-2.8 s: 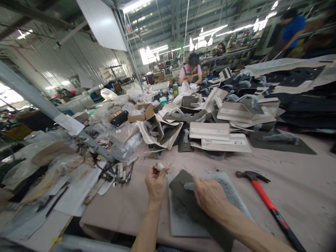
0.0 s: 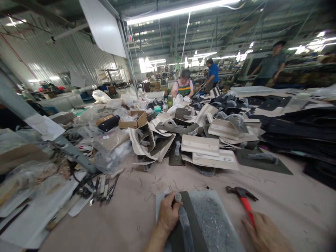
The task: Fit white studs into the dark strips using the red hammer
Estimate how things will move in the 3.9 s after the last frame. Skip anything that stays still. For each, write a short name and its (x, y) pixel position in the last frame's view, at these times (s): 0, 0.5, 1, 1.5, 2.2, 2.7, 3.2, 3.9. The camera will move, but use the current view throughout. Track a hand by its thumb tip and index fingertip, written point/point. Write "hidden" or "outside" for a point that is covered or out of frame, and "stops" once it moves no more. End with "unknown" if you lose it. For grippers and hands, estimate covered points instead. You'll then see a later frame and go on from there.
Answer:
metal punch tool: (177, 199) (164, 192) (165, 192) (166, 192) (164, 190) (159, 195) (167, 192) (170, 192)
dark panel with wrapped handle: (186, 228) (192, 234) (94, 234) hidden hidden hidden hidden hidden
dark panel with wrapped handle: (215, 160) (215, 160) (215, 160) (214, 160) (198, 197) (183, 232) (185, 237) (182, 236)
left hand: (178, 204)/(181, 200) (169, 192)/(166, 191) unknown

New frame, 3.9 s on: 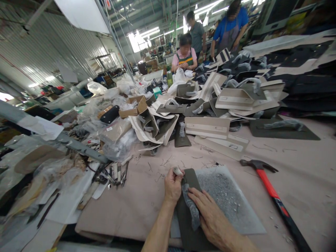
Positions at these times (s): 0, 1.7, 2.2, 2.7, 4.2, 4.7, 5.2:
red and black claw hammer: (268, 185) (205, 183) (211, 179) (257, 192) (257, 192) (257, 192) (265, 197)
metal punch tool: (177, 172) (183, 176) (182, 175) (181, 177) (175, 180) (177, 180) (179, 183)
dark panel with wrapped handle: (193, 209) (193, 210) (193, 208) (193, 210) (192, 214) (193, 215) (196, 220)
left hand: (182, 173)/(182, 172) (182, 180)/(186, 178) (183, 181)/(187, 177) (184, 180)/(186, 178) (180, 182)/(179, 179) (181, 184)/(182, 182) (182, 187)/(185, 185)
right hand: (206, 215)/(188, 196) (210, 181)/(216, 188) (218, 188)/(225, 193) (245, 193)/(241, 181) (182, 205)/(185, 196) (192, 206)/(192, 192) (263, 203)/(270, 208)

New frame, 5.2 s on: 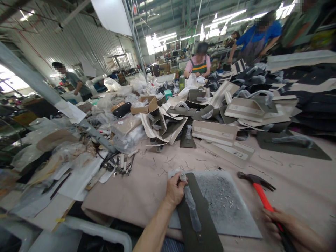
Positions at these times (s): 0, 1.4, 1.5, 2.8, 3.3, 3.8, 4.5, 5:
metal punch tool: (182, 178) (183, 179) (183, 180) hidden hidden (175, 173) (169, 174) (178, 172)
dark panel with wrapped handle: (214, 132) (214, 132) (214, 132) (214, 132) (214, 132) (211, 133) (192, 203) (192, 206)

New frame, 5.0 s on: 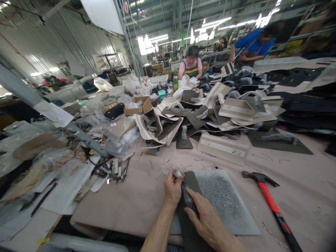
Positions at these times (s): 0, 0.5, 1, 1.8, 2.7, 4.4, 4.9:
red and black claw hammer: (269, 197) (269, 197) (269, 197) (214, 171) (261, 195) (261, 192) (264, 196)
metal punch tool: (177, 174) (178, 174) (180, 174) (184, 178) (182, 178) (178, 173) (179, 173)
left hand: (182, 175)/(180, 172) (183, 176)/(183, 175) (184, 177)/(185, 176) (184, 182)/(188, 181) (185, 182)/(187, 178) (182, 174)/(182, 174) (184, 175)/(184, 174)
right hand: (190, 208)/(187, 191) (205, 208)/(202, 194) (267, 210)/(277, 215) (221, 183)/(225, 189) (252, 196)/(251, 191) (200, 191)/(197, 186) (262, 205)/(266, 210)

